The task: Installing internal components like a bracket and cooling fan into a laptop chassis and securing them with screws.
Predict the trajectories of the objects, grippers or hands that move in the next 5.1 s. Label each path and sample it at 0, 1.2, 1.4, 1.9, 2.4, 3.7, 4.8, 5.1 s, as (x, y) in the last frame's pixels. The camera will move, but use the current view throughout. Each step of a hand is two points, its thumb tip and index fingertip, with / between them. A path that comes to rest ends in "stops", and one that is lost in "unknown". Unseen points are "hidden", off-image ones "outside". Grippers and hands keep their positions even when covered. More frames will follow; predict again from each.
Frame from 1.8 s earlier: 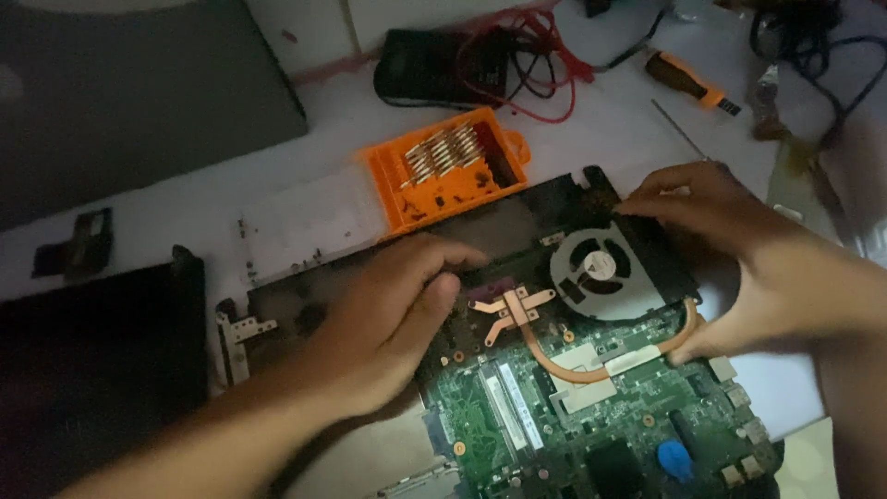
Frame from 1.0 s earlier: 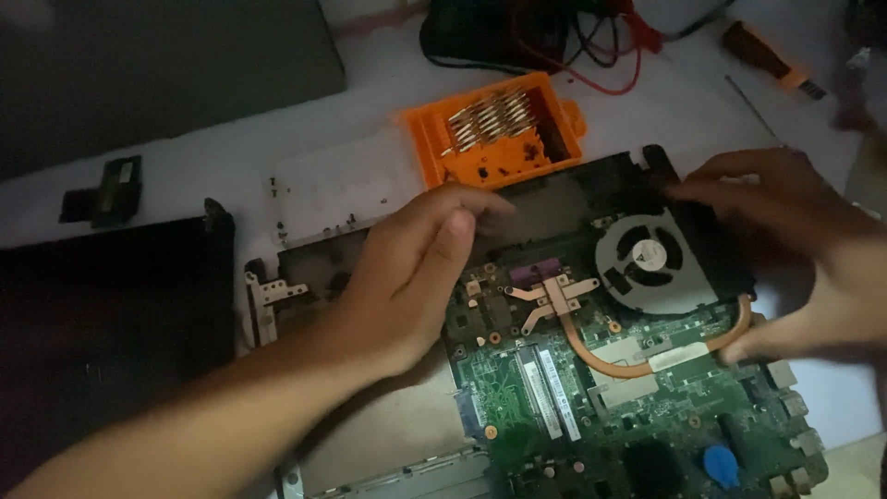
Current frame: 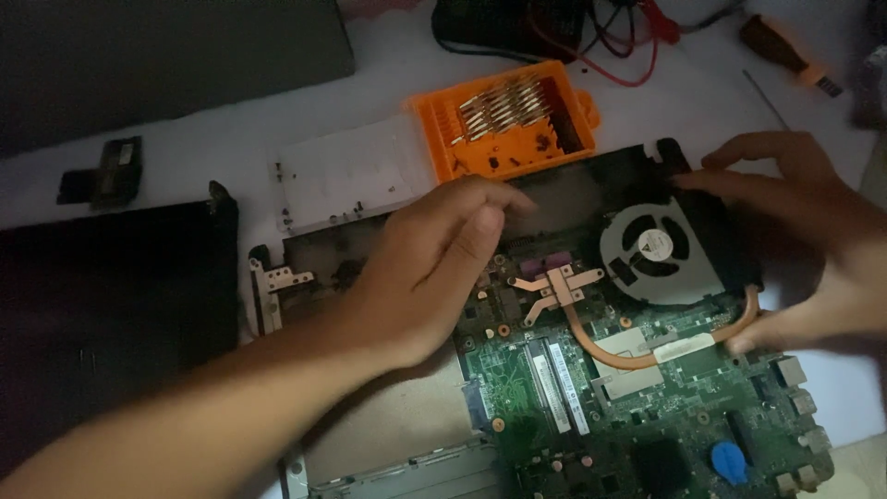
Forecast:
left hand: (491, 213)/(531, 205) (538, 304)/(565, 228) (491, 223)/(524, 204) (489, 234)/(514, 226) (494, 288)/(508, 260) (497, 293)/(509, 271) (508, 284)/(502, 280) (513, 282)/(510, 279)
right hand: (728, 355)/(691, 180) (728, 343)/(686, 173) (698, 328)/(648, 228) (684, 319)/(651, 224) (682, 315)/(657, 223) (688, 317)/(670, 231) (686, 319)/(665, 253) (718, 314)/(671, 243)

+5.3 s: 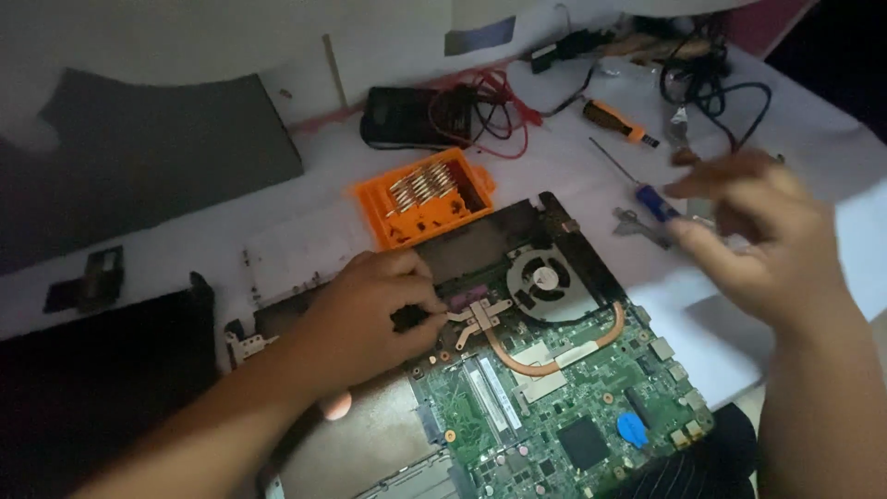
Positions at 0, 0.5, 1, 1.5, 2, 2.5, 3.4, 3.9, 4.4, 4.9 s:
blue-handled screwdriver: (646, 194) (649, 199) (682, 169) (508, 230) (514, 231) (505, 245) (452, 267) (460, 262) (454, 271) (457, 262)
left hand: (443, 325)/(443, 315) (430, 328)/(442, 313) (436, 328)/(441, 320) (437, 329)/(443, 317) (439, 323)/(442, 308) (439, 323)/(441, 311) (445, 307)/(448, 287) (433, 323)/(445, 313) stops
right hand: (676, 228)/(682, 200) (673, 246)/(693, 230) (743, 171)/(751, 144) (517, 202)/(511, 170) (526, 223)/(511, 182) (495, 242)/(475, 241) (471, 248)/(433, 195) (474, 278)/(463, 205) (490, 259)/(464, 211) (458, 278)/(429, 227)

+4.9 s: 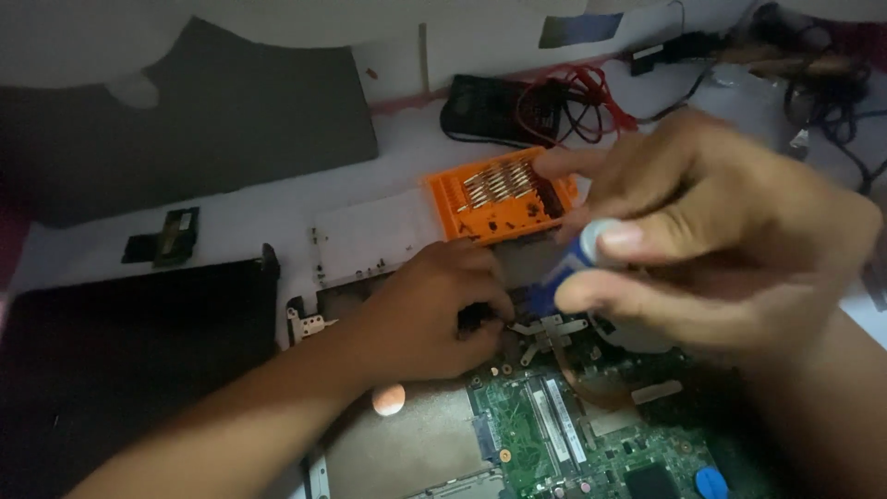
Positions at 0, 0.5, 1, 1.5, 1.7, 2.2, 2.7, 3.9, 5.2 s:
blue-handled screwdriver: (557, 280) (560, 274) (553, 280) (560, 289) (536, 287) (551, 288) (545, 280) (556, 269) (555, 273)
left hand: (499, 328)/(511, 324) (491, 325)/(509, 322) (491, 327)/(509, 322) (486, 324)/(509, 319) (489, 327)/(508, 320) (495, 324)/(509, 326) (492, 328)/(511, 321) (525, 337)/(527, 318) (517, 343)/(515, 325)
right hand: (560, 299)/(571, 247) (643, 249)/(610, 219) (567, 307)/(570, 226) (637, 288)/(589, 255) (560, 328)/(583, 250) (613, 306)/(542, 243) (562, 317)/(612, 229) (541, 314)/(570, 205) (576, 278)/(611, 187)

